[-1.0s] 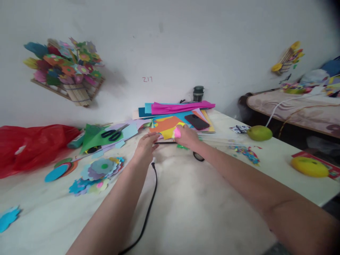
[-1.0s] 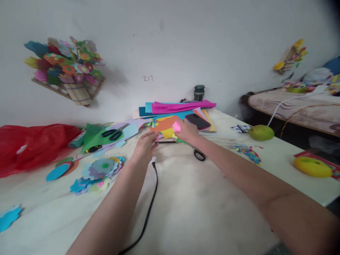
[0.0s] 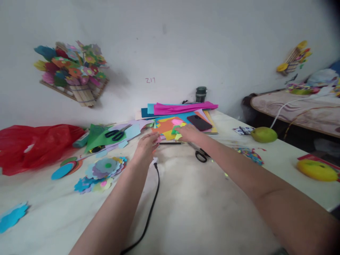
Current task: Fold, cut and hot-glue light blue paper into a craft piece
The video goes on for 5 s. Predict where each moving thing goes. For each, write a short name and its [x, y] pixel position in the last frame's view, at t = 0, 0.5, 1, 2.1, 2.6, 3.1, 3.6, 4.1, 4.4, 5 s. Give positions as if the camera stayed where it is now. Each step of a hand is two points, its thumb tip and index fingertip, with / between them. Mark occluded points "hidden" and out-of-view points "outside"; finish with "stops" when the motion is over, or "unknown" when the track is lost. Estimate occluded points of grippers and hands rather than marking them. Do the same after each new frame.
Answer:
black pen: [171, 143] [171, 143] [171, 143] [178, 128] [192, 135] [202, 138] stops
pale yellow-green paper scrap: [178, 136] [173, 127] [171, 121] [172, 124] stops
left hand: [161, 134]/[158, 134] [159, 134]/[157, 133] [159, 134]/[157, 134] [156, 134]/[154, 133] [166, 137]/[164, 136] [168, 137]/[165, 136] [152, 130]/[150, 129] [151, 131]/[149, 130] [150, 130]/[148, 130] [147, 129]/[145, 128]
right hand: [179, 139]/[176, 132] [175, 128]/[170, 122] [168, 121]/[170, 121] [190, 132]/[188, 133] [204, 135]/[201, 134] [202, 134]/[200, 131] [175, 138]/[173, 134] [175, 134]/[173, 135] [171, 136]/[171, 133] [168, 134]/[167, 132]

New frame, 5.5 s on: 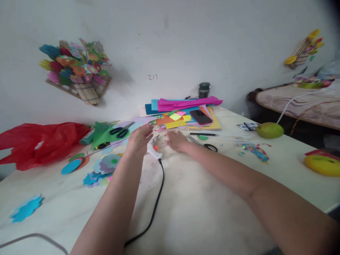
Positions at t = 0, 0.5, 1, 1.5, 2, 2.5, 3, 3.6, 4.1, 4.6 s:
white hot glue gun: [154, 150] [154, 150] [154, 150] [154, 152] [155, 149] [157, 151] [158, 153] [146, 144] [150, 146] [152, 143]
left hand: [150, 126]/[149, 125] [149, 125]/[147, 124] [149, 139]/[148, 135] [151, 147]/[147, 140] [150, 151]/[149, 144] [155, 144]/[147, 144] [157, 146]/[148, 147] [141, 136]/[132, 137] [145, 137]/[133, 135] [147, 134]/[136, 132]
right hand: [166, 141]/[166, 135] [177, 140]/[177, 133] [169, 138]/[171, 132] [166, 144]/[165, 140] [166, 142]/[167, 142] [165, 143]/[166, 142] [169, 139]/[169, 141] [149, 145]/[145, 139] [168, 142]/[169, 136] [145, 164]/[142, 156]

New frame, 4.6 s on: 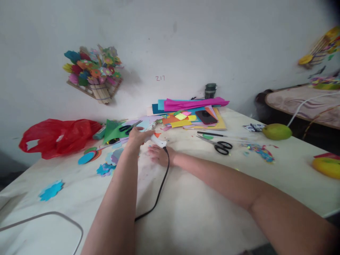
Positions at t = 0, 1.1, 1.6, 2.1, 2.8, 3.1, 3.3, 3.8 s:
white hot glue gun: [158, 140] [162, 144] [168, 148] [170, 148] [164, 146] stops
left hand: [154, 131]/[143, 129] [160, 135]/[149, 133] [165, 140]/[155, 136] [168, 140]/[160, 138] [152, 138]/[152, 138] [107, 144]/[109, 144] [108, 148]/[105, 149] [111, 151]/[104, 154]
right hand: [152, 159]/[148, 153] [169, 145]/[167, 138] [180, 137]/[184, 132] [183, 140]/[186, 133] [184, 140]/[184, 137] [184, 135]/[187, 135] [157, 138]/[157, 133] [124, 149]/[131, 146]

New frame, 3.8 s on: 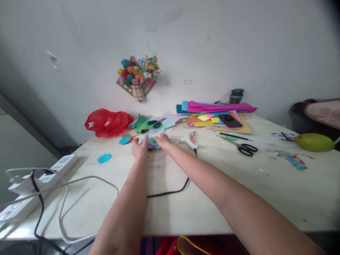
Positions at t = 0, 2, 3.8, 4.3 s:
light blue paper sheet: [169, 123] [170, 122] [176, 100] [183, 98]
left hand: [146, 136]/[139, 138] [156, 136]/[153, 138] unknown
right hand: [155, 136]/[159, 136] [172, 123]/[172, 124] [188, 87]/[186, 90] [197, 88]/[196, 91]

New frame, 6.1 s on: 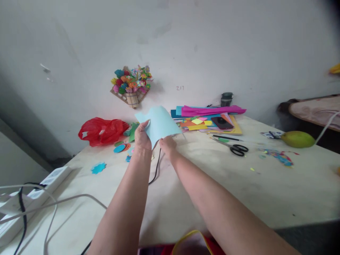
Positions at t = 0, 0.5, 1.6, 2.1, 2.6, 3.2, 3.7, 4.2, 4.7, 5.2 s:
light blue paper sheet: [159, 124] [190, 145] [195, 155] [199, 158] [199, 158] [200, 154] [195, 151] [194, 152] [190, 152] [189, 152]
white hot glue gun: hidden hidden [173, 139] [173, 139] [173, 139] [173, 139] [173, 139] [173, 139] [170, 136] [163, 141]
right hand: [162, 139]/[163, 139] [201, 131]/[195, 135] [211, 138]/[211, 141] [203, 129]/[200, 132] [193, 133]/[188, 139] [201, 131]/[201, 134] [205, 161]/[200, 156] [207, 160]/[201, 158] stops

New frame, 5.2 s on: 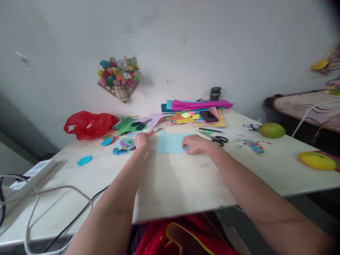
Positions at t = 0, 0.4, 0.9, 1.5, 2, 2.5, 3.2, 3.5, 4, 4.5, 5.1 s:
light blue paper sheet: [173, 143] [178, 141] [178, 138] [178, 138] [175, 138] [173, 136] stops
left hand: [147, 137]/[149, 137] [176, 144]/[175, 137] [175, 143]/[172, 138] [174, 143]/[172, 136] [181, 146]/[178, 146] [178, 143]/[175, 143] [170, 146]/[169, 147] [170, 147]/[168, 147] [178, 145]/[179, 146] stops
right hand: [189, 151]/[184, 149] [186, 149]/[182, 148] [193, 145]/[186, 143] [197, 142]/[192, 143] [195, 144]/[191, 144] [188, 142]/[187, 144] [193, 143]/[192, 143] [193, 143]/[195, 144] [191, 143]/[193, 142] [185, 143]/[189, 143] [186, 144]/[189, 145]

